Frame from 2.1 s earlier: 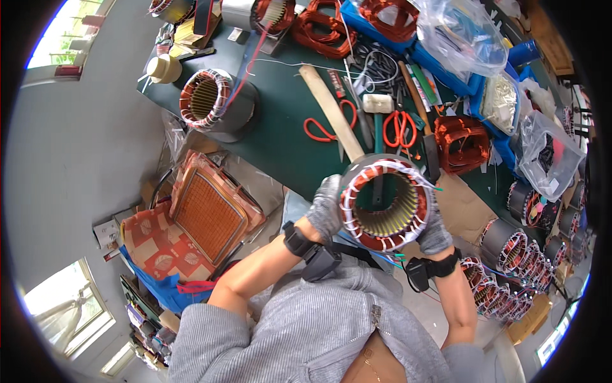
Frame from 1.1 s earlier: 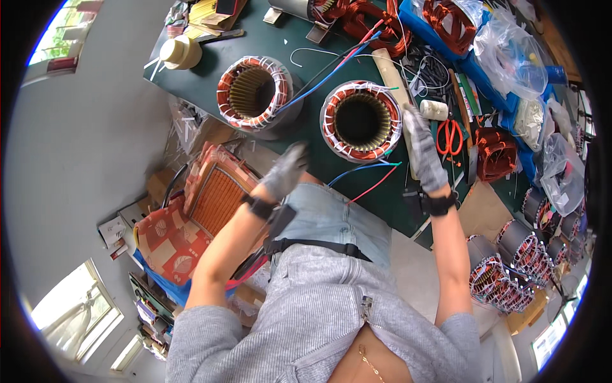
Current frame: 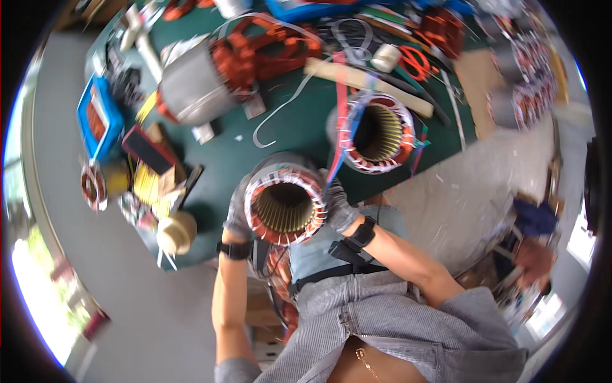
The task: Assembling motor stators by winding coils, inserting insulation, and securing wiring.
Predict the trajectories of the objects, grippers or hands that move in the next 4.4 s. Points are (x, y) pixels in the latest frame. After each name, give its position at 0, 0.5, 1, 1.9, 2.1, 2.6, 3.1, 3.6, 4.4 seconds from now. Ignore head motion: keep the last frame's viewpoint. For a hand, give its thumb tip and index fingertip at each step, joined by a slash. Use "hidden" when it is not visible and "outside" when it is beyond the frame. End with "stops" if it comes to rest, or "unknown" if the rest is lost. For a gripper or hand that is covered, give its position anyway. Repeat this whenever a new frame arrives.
wound stator with long leads: (285, 201) (344, 243) (455, 196) (477, 87) (480, 80) (472, 71) (488, 61) stops
left hand: (267, 197)/(261, 178) (325, 234)/(335, 222) (448, 186)/(452, 177) (459, 81)/(463, 75) (461, 75)/(465, 70) (447, 63)/(449, 61) (479, 141)/(471, 133) (267, 237)/(272, 232) (310, 191)/(311, 181)
right hand: (320, 175)/(306, 174) (372, 202)/(362, 197) (468, 157)/(462, 163) (473, 58)/(468, 65) (471, 56)/(469, 62) (463, 51)/(460, 58) (506, 65)/(500, 55) (438, 187)/(427, 190) (397, 135)/(397, 124)

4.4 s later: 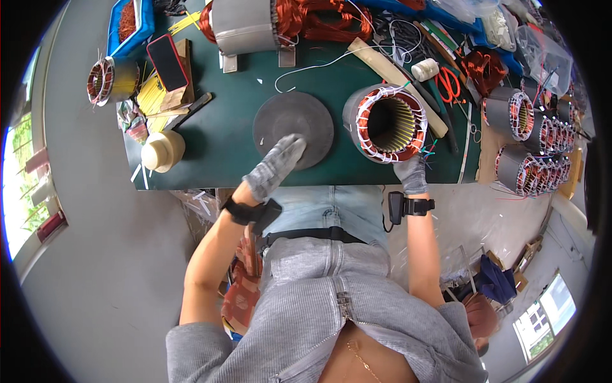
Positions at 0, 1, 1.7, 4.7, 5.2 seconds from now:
wound stator with short leads: (387, 123) (313, 145) (285, 139) stops
white lacing cord: (316, 66) (316, 66) (316, 66) hidden outside
left hand: (301, 157)/(305, 148) (274, 119)/(291, 116) (225, 183)/(239, 174) (85, 312)/(79, 308) (100, 319)/(92, 318)
right hand: (399, 140)/(403, 130) (335, 143)/(335, 130) (418, 148)/(422, 146) unknown

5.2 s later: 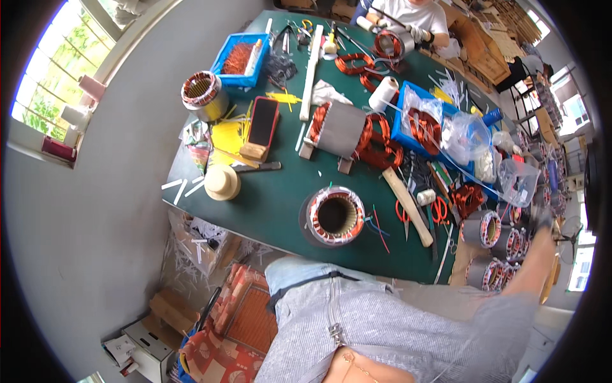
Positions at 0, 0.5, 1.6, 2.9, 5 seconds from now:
white lacing cord: (449, 158) (299, 199) (343, 156) (382, 174) (316, 215)
small orange-handled scissors: (440, 212) (440, 212) (433, 205) (423, 203) (421, 195)
left hand: (47, 267)/(40, 258) (179, 159)/(169, 127) (321, 159)/(323, 161) (375, 186)/(378, 184) (351, 234)/(371, 211)
right hand: outside (318, 85)/(312, 69) (433, 212)/(435, 202) (423, 198)/(427, 191) (358, 233)/(359, 221)

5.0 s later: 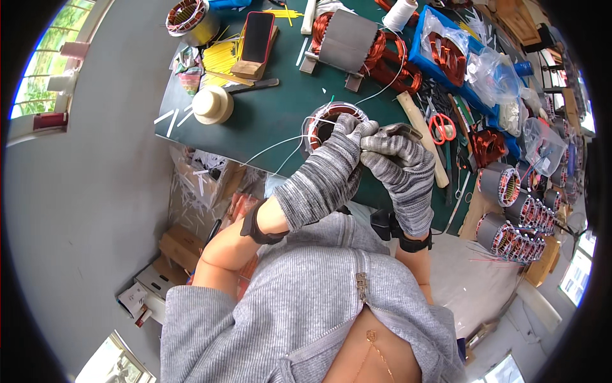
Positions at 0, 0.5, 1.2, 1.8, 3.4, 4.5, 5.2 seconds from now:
white lacing cord: (311, 134) (342, 108) (271, 217) (322, 230) (333, 222) (395, 240) (389, 242)
thin metal lacing needle: hidden (349, 108) (462, 187) (423, 229) hidden hidden hidden
left hand: (355, 161)/(381, 133) (330, 123)/(342, 95) (81, 211)/(86, 204) (118, 186)/(128, 164) (115, 205)/(119, 208) (394, 253)/(393, 243) (389, 246)/(389, 241)
right hand: (363, 159)/(365, 143) (376, 100)/(369, 94) (459, 199)/(455, 199) (414, 236)/(414, 231) (446, 218)/(447, 215) (408, 234)/(394, 222) (396, 244)/(393, 237)

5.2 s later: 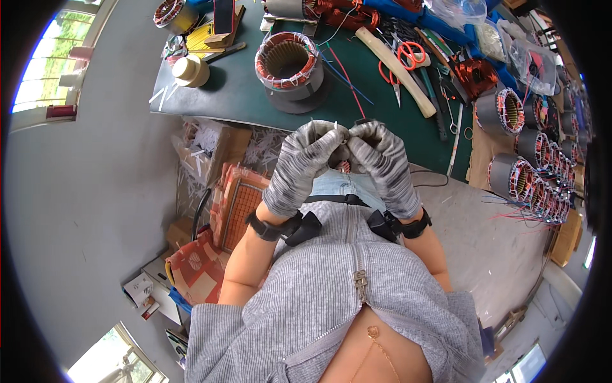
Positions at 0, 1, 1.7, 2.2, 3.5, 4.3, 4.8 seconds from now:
white lacing cord: (341, 137) (336, 143) (321, 137) (275, 119) (295, 115) (318, 120) (340, 145)
red lighter: hidden hidden hidden hidden (376, 54) (351, 106) (364, 133)
left hand: (335, 133)/(341, 135) (332, 152)/(333, 142) (316, 141)/(319, 131) (250, 125)/(251, 121) (281, 120)/(283, 117) (314, 115)/(316, 93) (336, 143)/(342, 117)
right hand: (354, 142)/(351, 136) (348, 139)/(343, 139) (326, 137)/(342, 137) (463, 66)/(461, 66) (380, 55)/(382, 54) (332, 122)/(329, 106) (347, 149)/(343, 138)

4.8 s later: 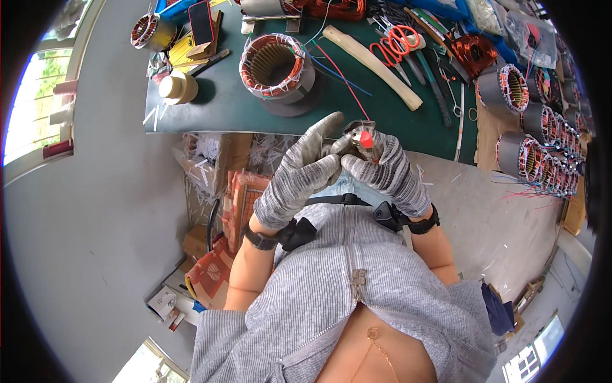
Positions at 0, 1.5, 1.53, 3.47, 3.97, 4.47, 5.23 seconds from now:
white lacing cord: (340, 156) (362, 158) (362, 158) hidden hidden hidden hidden
red lighter: (364, 140) (368, 157) (367, 157) hidden hidden hidden hidden
chair with orange patterned cushion: (228, 235) (228, 235) (228, 235) (261, 246) (222, 231) (301, 254) (324, 217)
left hand: (335, 157)/(339, 124) (352, 162)/(354, 151) (352, 163)/(354, 152) (294, 280)/(293, 270) (224, 230)/(229, 224) (172, 182)/(178, 180) (147, 190)/(149, 188)
right hand: (348, 159)/(342, 147) (369, 163)/(365, 145) (370, 159)/(364, 146) (433, 157)/(428, 158) (369, 263)/(370, 256) (328, 289)/(336, 286) (356, 255)/(359, 261)

